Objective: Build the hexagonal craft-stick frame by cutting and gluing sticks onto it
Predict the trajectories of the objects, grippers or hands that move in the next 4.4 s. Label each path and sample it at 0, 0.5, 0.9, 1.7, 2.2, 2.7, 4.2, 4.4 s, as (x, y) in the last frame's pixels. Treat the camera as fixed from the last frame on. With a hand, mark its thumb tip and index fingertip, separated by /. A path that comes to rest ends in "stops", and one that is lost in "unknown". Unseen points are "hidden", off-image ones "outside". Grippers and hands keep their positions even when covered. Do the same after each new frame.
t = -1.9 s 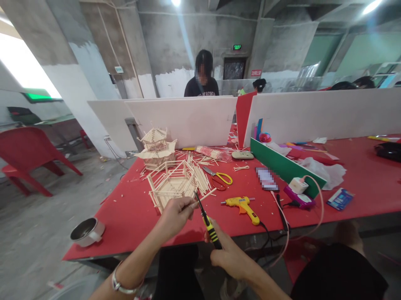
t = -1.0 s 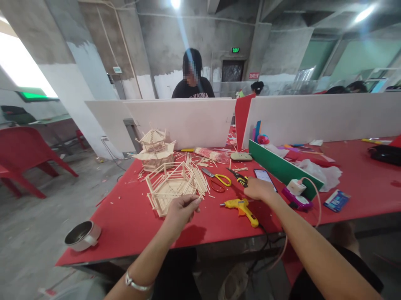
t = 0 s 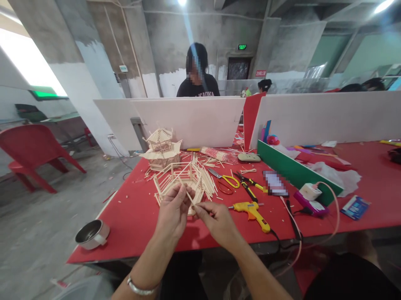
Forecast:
yellow hot glue gun: (251, 211) (251, 211) (251, 211) (251, 211) (249, 208) (251, 208) (199, 165) (208, 170)
short wooden craft stick: (190, 198) (185, 185) (184, 184) (187, 177) (176, 185) (174, 213) (174, 183) (177, 187)
left hand: (188, 187)/(185, 187) (181, 173)/(180, 174) (184, 174)/(180, 175) (184, 164)/(181, 171) (182, 188)/(179, 190) (180, 198)/(177, 204) (181, 185)/(176, 189) (182, 184)/(177, 187)
right hand: (195, 209)/(191, 216) (190, 196)/(190, 205) (189, 195)/(188, 196) (193, 191)/(190, 188) (242, 209)/(253, 207) (250, 217)/(255, 218) (201, 172)/(206, 166) (208, 177)/(215, 172)

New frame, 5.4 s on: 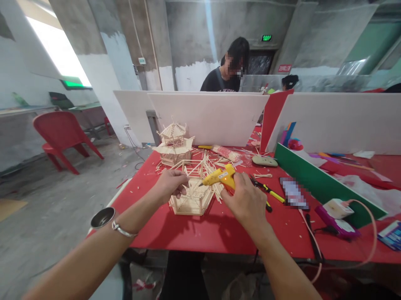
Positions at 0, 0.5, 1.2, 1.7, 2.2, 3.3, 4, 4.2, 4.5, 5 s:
yellow hot glue gun: (222, 176) (210, 161) (214, 161) (214, 159) (213, 159) (217, 159) (230, 166) (235, 177) (238, 185) (237, 183)
short wooden craft stick: (191, 187) (190, 185) (196, 186) stops
left hand: (193, 180)/(188, 182) (194, 183)/(190, 185) (198, 182)/(197, 184) stops
right hand: (227, 187)/(232, 180) (215, 172)/(220, 166) (217, 171)/(221, 164) (213, 169)/(218, 164) (212, 169)/(217, 164) (215, 170)/(220, 164) (224, 178)/(230, 172) (229, 189)/(234, 183) (233, 197)/(235, 191) (232, 195)/(233, 188)

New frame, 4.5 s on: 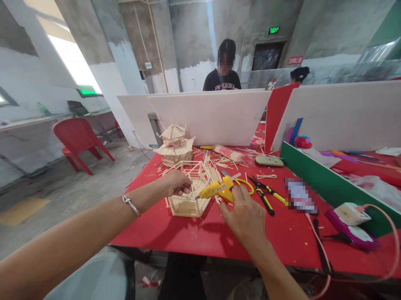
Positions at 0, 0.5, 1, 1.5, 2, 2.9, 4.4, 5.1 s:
yellow hot glue gun: (221, 189) (219, 187) (222, 190) (238, 215) (244, 225) stops
right hand: (227, 200)/(231, 193) (226, 198)/(229, 190) (226, 199)/(231, 193) (243, 217)/(241, 223) (221, 213)/(223, 215) (196, 200)/(200, 203) (196, 202)/(198, 200) (196, 202)/(199, 200)

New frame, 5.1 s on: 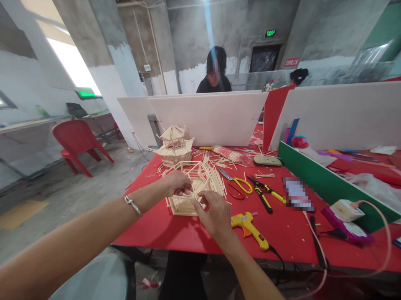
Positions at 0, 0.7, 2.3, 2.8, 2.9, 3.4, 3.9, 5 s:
left hand: (193, 184)/(192, 186) (193, 185)/(193, 187) (178, 219)/(171, 205) (164, 204)/(167, 196) (162, 201)/(167, 194) (158, 205)/(162, 201) (194, 222)/(198, 221) (222, 214)/(223, 218)
right hand: (196, 201)/(199, 198) (195, 201)/(199, 197) (211, 199)/(204, 189) (212, 214)/(202, 199) (209, 218)/(199, 203) (211, 222)/(206, 211) (231, 198)/(229, 199) (229, 190)/(230, 192)

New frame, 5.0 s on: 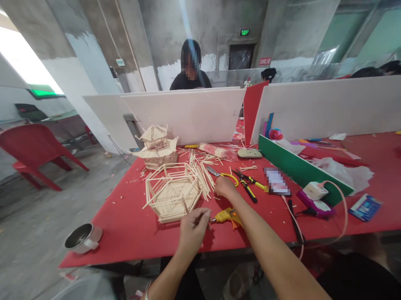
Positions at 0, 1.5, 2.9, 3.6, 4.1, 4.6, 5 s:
long wooden craft stick: hidden (183, 202) (180, 197) (181, 197) (180, 197) (178, 194) (180, 199)
left hand: (211, 213)/(213, 217) (175, 206)/(175, 200) (167, 177)/(171, 176) (170, 179)/(174, 179) (168, 179)/(173, 179) (164, 178)/(162, 184) (148, 183)/(148, 189)
right hand: (217, 187)/(218, 189) (196, 226)/(197, 240) (189, 221)/(187, 216) (189, 220)/(187, 213) (188, 220)/(186, 214) (186, 215)/(186, 210) (186, 216)/(187, 208)

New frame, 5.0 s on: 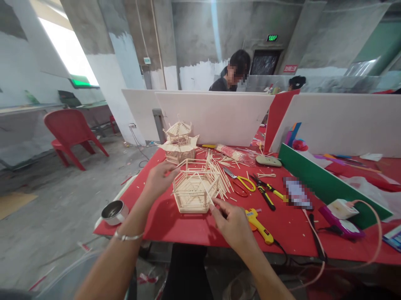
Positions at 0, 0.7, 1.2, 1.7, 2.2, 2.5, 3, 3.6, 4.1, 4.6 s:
long wooden craft stick: (206, 190) (195, 188) (187, 181) stops
left hand: (178, 170)/(177, 177) (173, 197)/(175, 196) stops
right hand: (212, 206)/(211, 199) (217, 182)/(215, 182) (200, 172)/(199, 171) (198, 172)/(198, 173) stops

